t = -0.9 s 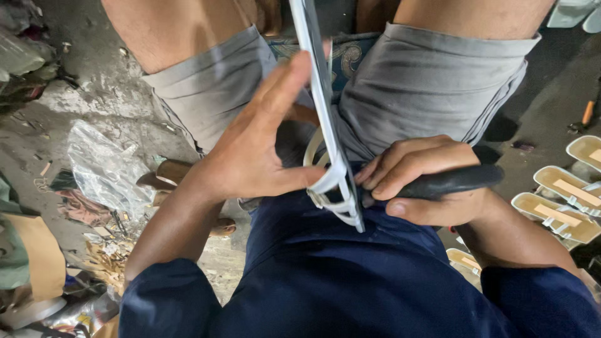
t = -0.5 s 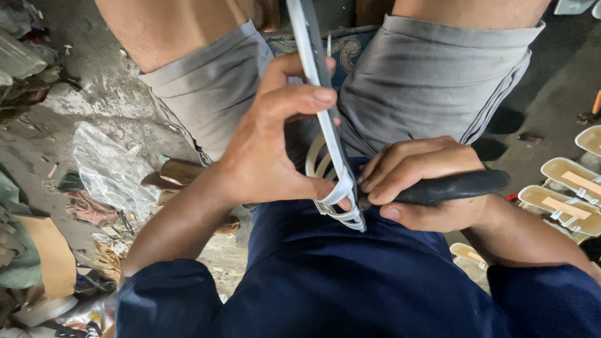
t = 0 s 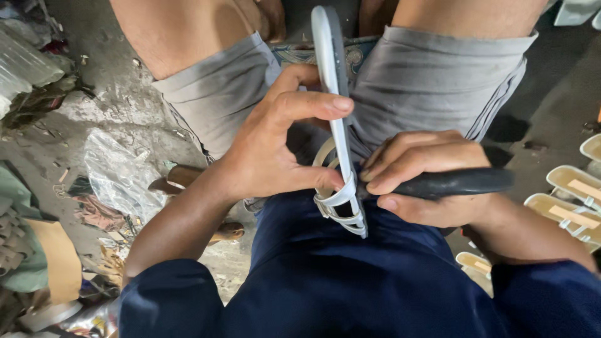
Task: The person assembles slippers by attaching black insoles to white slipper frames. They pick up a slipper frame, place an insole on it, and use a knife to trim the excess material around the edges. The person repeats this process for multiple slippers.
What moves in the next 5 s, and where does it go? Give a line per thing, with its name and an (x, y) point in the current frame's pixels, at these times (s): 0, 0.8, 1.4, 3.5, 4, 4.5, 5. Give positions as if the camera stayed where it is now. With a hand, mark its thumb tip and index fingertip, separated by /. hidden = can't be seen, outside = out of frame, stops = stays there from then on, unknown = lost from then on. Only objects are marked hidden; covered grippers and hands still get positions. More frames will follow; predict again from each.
white strappy slipper: (338, 127) (366, 134) (325, 96) hidden hidden hidden hidden
black-handled knife: (439, 184) (462, 163) hidden (416, 166) stops
left hand: (343, 185)/(335, 111) (361, 189)/(362, 81) (357, 115)/outside outside outside outside unknown
right hand: (379, 201)/(379, 186) (400, 205)/(387, 189) (414, 176)/(415, 142) outside outside outside unknown

